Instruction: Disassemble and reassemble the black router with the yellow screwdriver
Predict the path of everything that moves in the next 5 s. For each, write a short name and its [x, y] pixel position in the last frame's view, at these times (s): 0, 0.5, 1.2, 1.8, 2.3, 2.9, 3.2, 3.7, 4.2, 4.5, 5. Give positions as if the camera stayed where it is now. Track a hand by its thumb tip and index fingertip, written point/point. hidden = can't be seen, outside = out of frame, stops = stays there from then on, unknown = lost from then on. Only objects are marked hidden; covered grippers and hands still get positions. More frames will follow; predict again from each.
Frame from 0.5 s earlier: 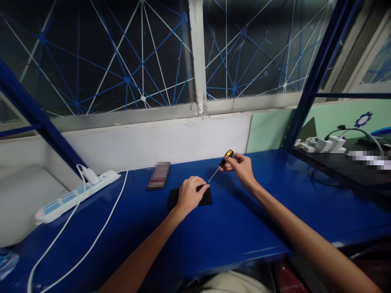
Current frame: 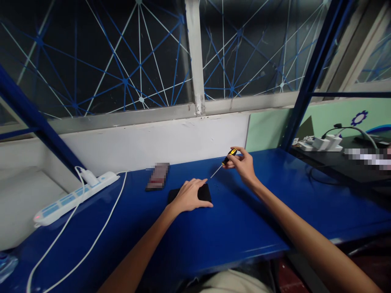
black router: [189, 196] [187, 187] [188, 188] [188, 189] [186, 194] stops
yellow and black screwdriver: [224, 162] [222, 161] [221, 161] [223, 163] [222, 169] [223, 175] stops
left hand: [214, 207]/[209, 180] [207, 190]/[202, 168] [209, 192]/[204, 169] [209, 194]/[204, 169] [209, 200]/[206, 174] [209, 204]/[207, 178] stops
right hand: [228, 156]/[231, 149] [227, 154]/[231, 149] [227, 154]/[231, 149] [226, 156]/[229, 151] [224, 162]/[228, 165] [224, 171]/[230, 174] [227, 175]/[231, 176] [228, 177]/[230, 177] [228, 180]/[229, 175] [225, 174]/[230, 177] [225, 173]/[232, 180]

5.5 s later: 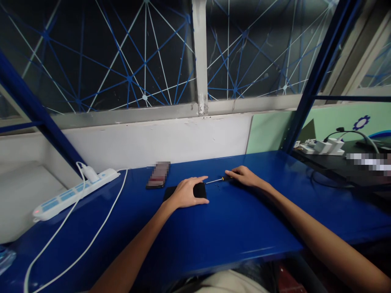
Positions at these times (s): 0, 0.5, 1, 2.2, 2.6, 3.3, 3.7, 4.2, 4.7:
yellow and black screwdriver: [224, 178] [224, 179] [224, 178] [226, 176] [233, 175] [227, 179] stops
left hand: [209, 202]/[209, 177] [210, 203]/[209, 177] [209, 202]/[208, 177] [209, 203]/[209, 174] [212, 204]/[210, 176] [211, 191]/[211, 191] stops
right hand: [226, 173]/[234, 180] [226, 175]/[234, 181] [226, 175]/[232, 180] [226, 173]/[237, 178] [230, 169]/[242, 176] [224, 172]/[235, 180] stops

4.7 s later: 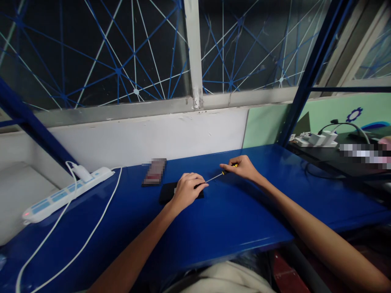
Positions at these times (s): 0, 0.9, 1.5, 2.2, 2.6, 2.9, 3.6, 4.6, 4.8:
yellow and black screwdriver: [224, 173] [225, 170] [224, 171] [222, 176] [223, 180] stops
left hand: [208, 184]/[207, 187] [208, 192]/[207, 173] [206, 187]/[204, 170] [206, 192]/[204, 173] [208, 195]/[206, 177] stops
right hand: [221, 165]/[230, 173] [223, 162]/[232, 172] [222, 163]/[230, 171] [227, 179]/[229, 174] [225, 181]/[227, 179] [226, 182]/[230, 184] [226, 184]/[230, 183] [225, 185]/[226, 179] [226, 184]/[229, 180]

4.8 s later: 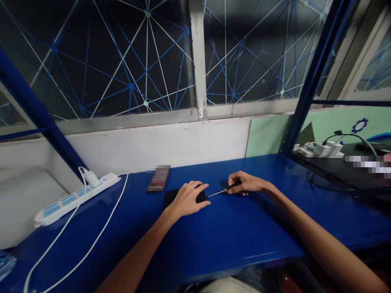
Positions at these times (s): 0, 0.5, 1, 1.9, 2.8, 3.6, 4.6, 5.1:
yellow and black screwdriver: [226, 190] [226, 189] [226, 190] [227, 190] [226, 192] [226, 192] [226, 193] [235, 180]
left hand: [211, 203]/[209, 186] [210, 203]/[209, 186] [211, 202]/[210, 186] [210, 202]/[209, 187] [211, 202]/[210, 187] [211, 202]/[210, 187] [211, 202]/[210, 187] [198, 207]/[203, 184]
right hand: [230, 193]/[233, 189] [229, 196]/[229, 189] [226, 189]/[232, 196] [229, 198]/[230, 191] [227, 191]/[233, 197] [227, 196]/[229, 193] [226, 195]/[232, 197] [233, 179]/[244, 186]

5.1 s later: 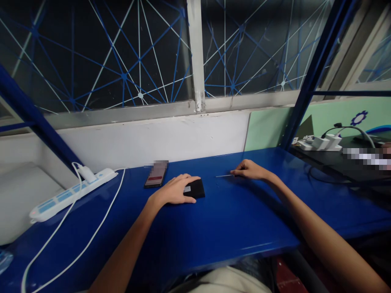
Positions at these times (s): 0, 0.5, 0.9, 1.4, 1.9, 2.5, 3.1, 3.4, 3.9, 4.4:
yellow and black screwdriver: [233, 174] [236, 178] [236, 178] [235, 178] [235, 179] [233, 173] [233, 172] [233, 172] [231, 174] [224, 180]
left hand: [196, 201]/[201, 178] [182, 199]/[194, 179] [183, 199]/[192, 179] [186, 199]/[191, 177] [195, 198]/[194, 175] [185, 180]/[192, 168] [174, 198]/[199, 184] [172, 200]/[192, 182] [198, 204]/[198, 181] [204, 191]/[201, 182]
right hand: [231, 173]/[242, 180] [235, 176]/[241, 182] [235, 176]/[240, 182] [234, 176]/[240, 182] [233, 176]/[240, 182] [232, 171]/[241, 178] [231, 170]/[239, 178] [231, 170]/[239, 178] [229, 172]/[238, 180] [223, 177]/[234, 185]

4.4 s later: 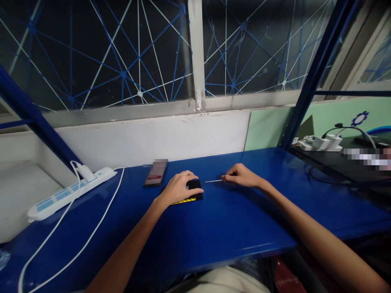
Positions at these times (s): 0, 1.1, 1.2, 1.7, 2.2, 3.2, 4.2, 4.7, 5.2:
left hand: [203, 191]/[200, 182] [202, 186]/[207, 187] [202, 186]/[207, 188] [207, 190]/[208, 184] [208, 204]/[206, 175] [208, 208]/[210, 177] [210, 209]/[212, 180] stops
right hand: [222, 177]/[233, 185] [220, 180]/[232, 187] [220, 180]/[233, 186] [220, 182]/[228, 186] [221, 180]/[229, 185] [223, 190]/[224, 183] [224, 184]/[230, 187] [224, 186]/[228, 184] [225, 189]/[226, 182]

